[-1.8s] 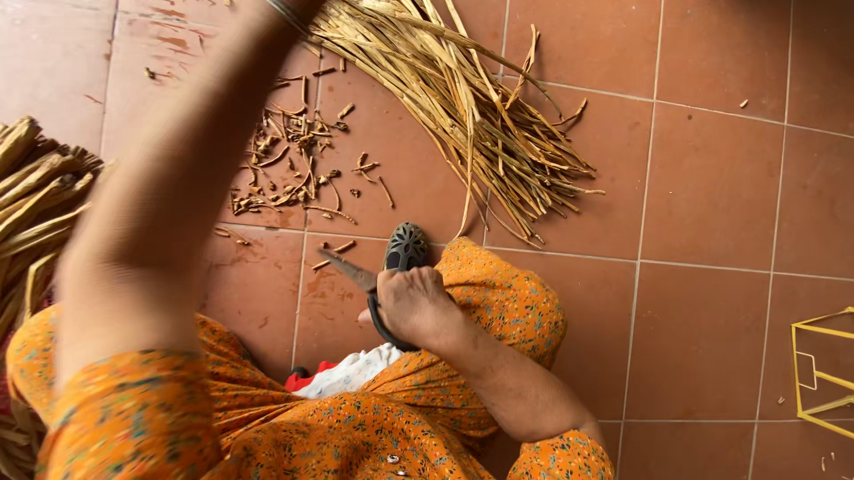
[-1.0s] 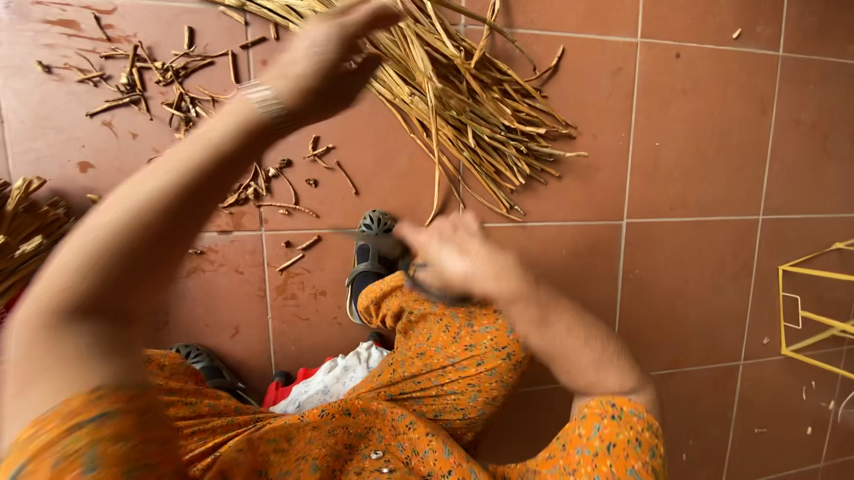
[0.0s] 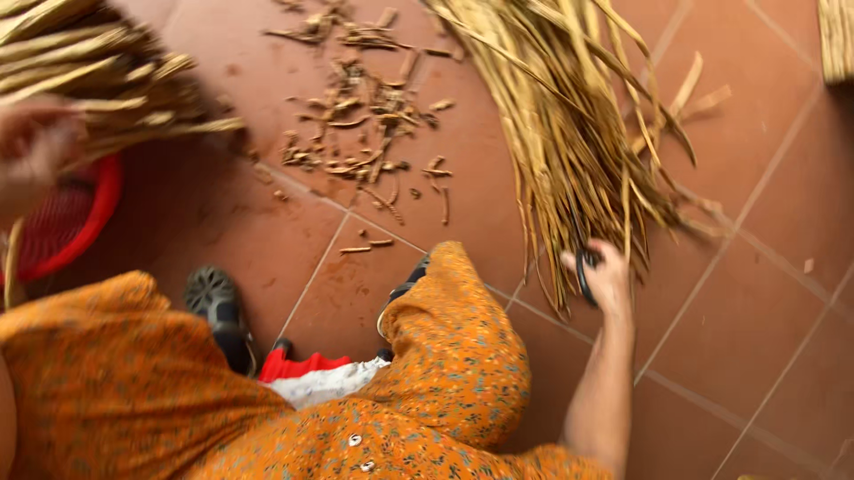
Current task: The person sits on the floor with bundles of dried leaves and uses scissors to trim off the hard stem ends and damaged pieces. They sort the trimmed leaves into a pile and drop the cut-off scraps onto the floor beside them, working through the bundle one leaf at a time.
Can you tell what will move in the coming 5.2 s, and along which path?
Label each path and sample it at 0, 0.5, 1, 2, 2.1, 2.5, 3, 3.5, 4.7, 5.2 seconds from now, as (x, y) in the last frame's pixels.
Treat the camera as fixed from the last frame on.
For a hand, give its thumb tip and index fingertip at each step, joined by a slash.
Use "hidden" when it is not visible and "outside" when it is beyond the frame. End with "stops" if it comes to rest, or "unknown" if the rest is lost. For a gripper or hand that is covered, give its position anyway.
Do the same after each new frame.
large black-handled scissors: (583, 253) (650, 144) (498, 192) (459, 150) (453, 146) (435, 155) (375, 171) (360, 192) (377, 195) (370, 218)
small bunch of dried leaves: hidden hidden hidden (357, 202) (368, 202) (371, 224) (322, 220) (264, 243) (240, 260) (234, 273)
left hand: (78, 121)/(84, 116) (28, 97)/(2, 84) (67, 80)/(59, 69) (353, 201)/(371, 210) (366, 211)/(380, 222) (373, 231)/(383, 230) (325, 135)/(338, 128) (288, 118)/(303, 118) (284, 134)/(293, 132) (304, 152)/(315, 153)
right hand: (567, 254)/(587, 243) (669, 156)/(618, 157) (503, 204)/(480, 184) (389, 169)/(420, 136) (383, 177)/(410, 147) (376, 194)/(402, 160) (330, 210)/(354, 179) (343, 224)/(360, 173) (356, 232)/(378, 176) (355, 259)/(378, 189)

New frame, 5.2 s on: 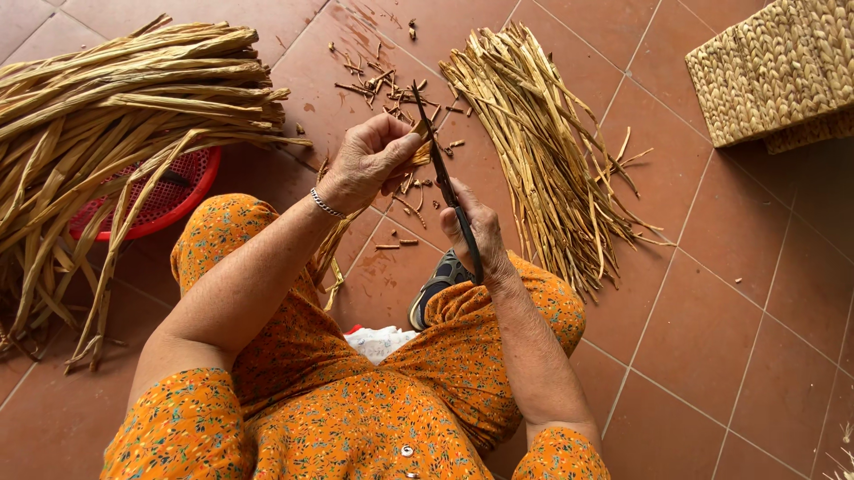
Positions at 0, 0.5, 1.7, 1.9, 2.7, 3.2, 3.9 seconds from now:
large black-handled scissors: (447, 189) (473, 175) (444, 271) (423, 300) (435, 280) (445, 195) (451, 202)
small bunch of dried leaves: (340, 229) (355, 233) (355, 169) (341, 163) (297, 179) (326, 225) (324, 221)
left hand: (413, 136)/(414, 142) (418, 142)/(426, 147) (306, 63)/(321, 65) (278, 46)/(295, 50) (292, 53)/(304, 57) (373, 152)/(378, 151) (367, 172)/(382, 182)
right hand: (442, 210)/(446, 177) (449, 192)/(452, 184) (436, 301)/(433, 274) (433, 321)/(429, 295) (428, 297)/(432, 274) (451, 209)/(432, 204) (478, 215)/(430, 204)

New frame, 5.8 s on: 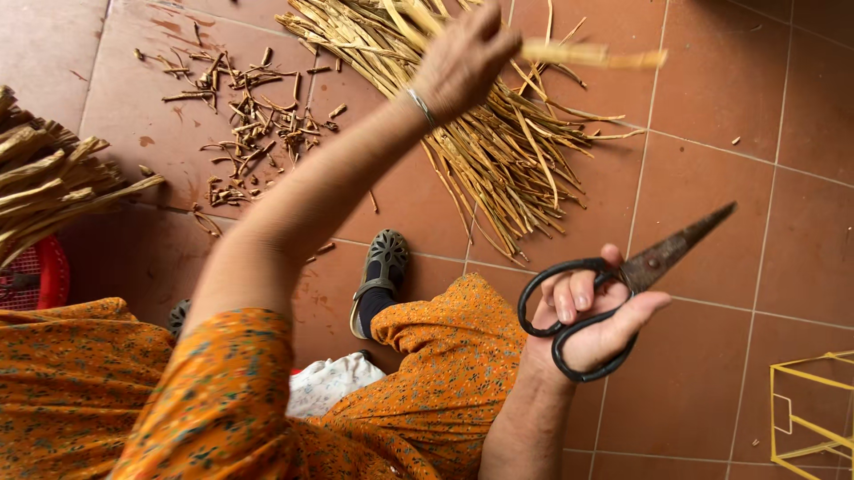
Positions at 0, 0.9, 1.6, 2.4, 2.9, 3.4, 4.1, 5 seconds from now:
large black-handled scissors: (627, 277) (493, 164) (313, 102) (190, 119) (176, 124) (203, 129) (222, 178) (218, 184)
small bunch of dried leaves: hidden hidden hidden hidden outside (212, 250) (156, 256) (142, 274)
left hand: (505, 44)/(511, 40) (86, 137)/(73, 120) unknown
right hand: (667, 303)/(604, 253) (535, 182)/(468, 164) (319, 84)/(310, 110) (169, 133)/(206, 128) (140, 159)/(162, 125) (177, 196)/(187, 160) (213, 199)/(222, 184) (201, 215)/(230, 195)

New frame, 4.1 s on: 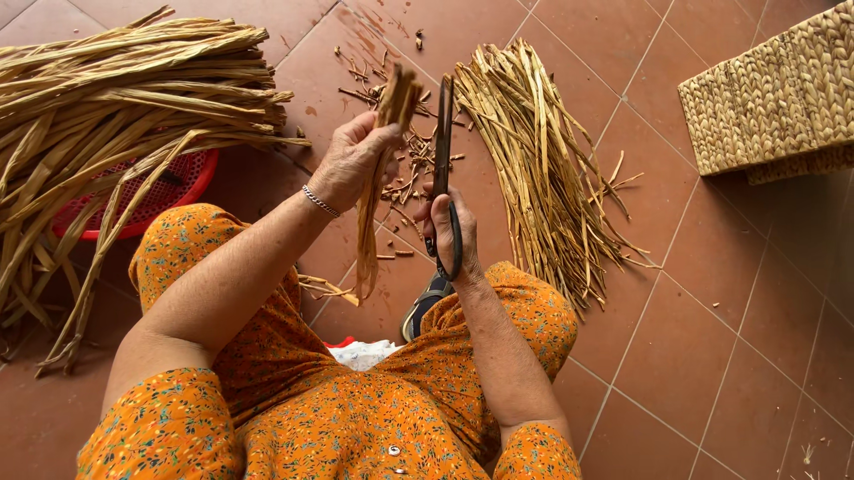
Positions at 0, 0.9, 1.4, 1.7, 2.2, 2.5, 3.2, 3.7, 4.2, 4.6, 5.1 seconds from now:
large black-handled scissors: (442, 184) (437, 187) (444, 184) (441, 182) (435, 183) (438, 185) (448, 181) (432, 188) (426, 191) (467, 175) (473, 162)
small bunch of dried leaves: (368, 213) (356, 221) (353, 219) (349, 220) (349, 226) (354, 224) (351, 229) (350, 229) (348, 232) (367, 230) (380, 234)
left hand: (395, 127)/(399, 130) (394, 140)/(394, 146) (386, 129)/(395, 132) (384, 129)/(384, 134) (396, 146)/(392, 145) (396, 137)/(402, 147) (400, 153)/(397, 163) (393, 144)/(402, 170) (392, 146)/(400, 174) (406, 165)/(421, 167) (427, 175)/(441, 155)
right hand: (441, 196)/(426, 186) (431, 202)/(425, 195) (441, 209)/(421, 194) (440, 199)/(421, 191) (432, 201)/(424, 189) (430, 200)/(420, 200) (443, 197)/(424, 196) (432, 212)/(418, 185) (424, 211)/(416, 203) (424, 197)/(442, 176) (439, 165)/(449, 159)

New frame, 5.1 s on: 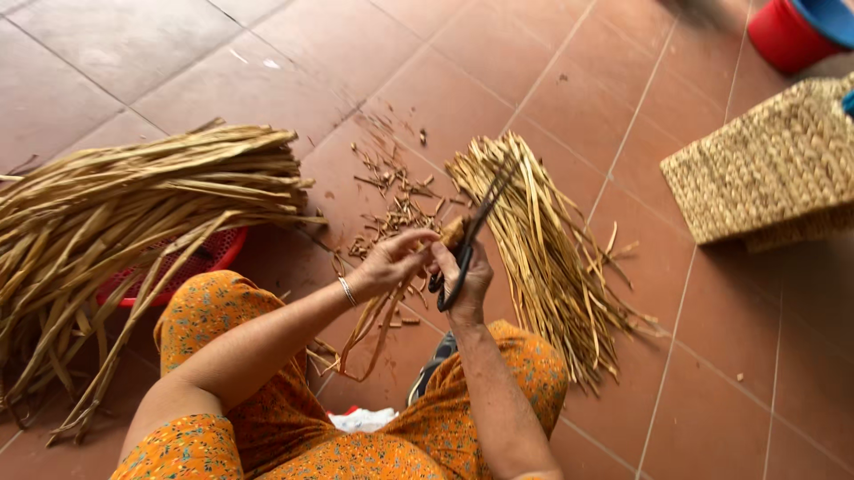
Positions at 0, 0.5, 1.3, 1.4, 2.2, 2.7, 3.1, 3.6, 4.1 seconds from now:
large black-handled scissors: (467, 240) (519, 230) (430, 317) (421, 325) (411, 359) (435, 277) (424, 263) (430, 262) (467, 245)
small bunch of dried leaves: (384, 307) (405, 280) (367, 252) (361, 244) (335, 224) (342, 218) (355, 234) stops
left hand: (428, 252)/(440, 235) (384, 292)/(378, 265) (339, 144)/(341, 151) (321, 116)/(327, 128) (308, 105)/(314, 100) (363, 158)/(369, 149) (387, 180)/(378, 174) (387, 181)/(379, 174) (384, 208)/(392, 197)
right hand: (438, 243)/(446, 238) (483, 229)/(493, 226) (419, 355)/(416, 329) (418, 363)/(414, 337) (413, 389)/(416, 369) (438, 296)/(422, 283) (431, 278)/(409, 274) (438, 272)/(409, 276) (495, 259)/(441, 245)

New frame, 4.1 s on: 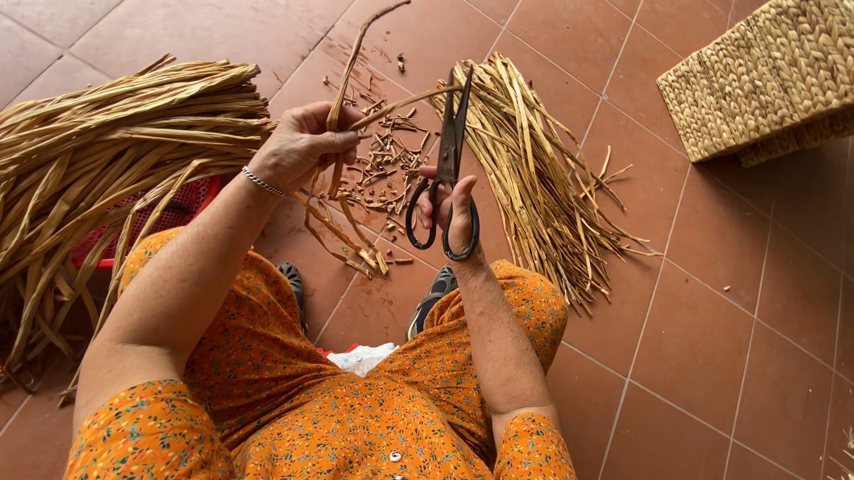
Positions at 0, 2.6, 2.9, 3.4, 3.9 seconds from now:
large black-handled scissors: (447, 168) (665, 335) (676, 358) (655, 301) (546, 209)
small bunch of dried leaves: (328, 167) (576, 159) (559, 177) hidden hidden
left hand: (354, 134)/(361, 122) (572, 166)/(577, 164) (588, 203)/(591, 200) (492, 239)/(500, 227) (344, 222)/(345, 207)
right hand: (476, 179)/(420, 172) (695, 366)/(649, 312) (702, 391)/(650, 333) (680, 321)/(627, 280) (532, 226)/(543, 203)

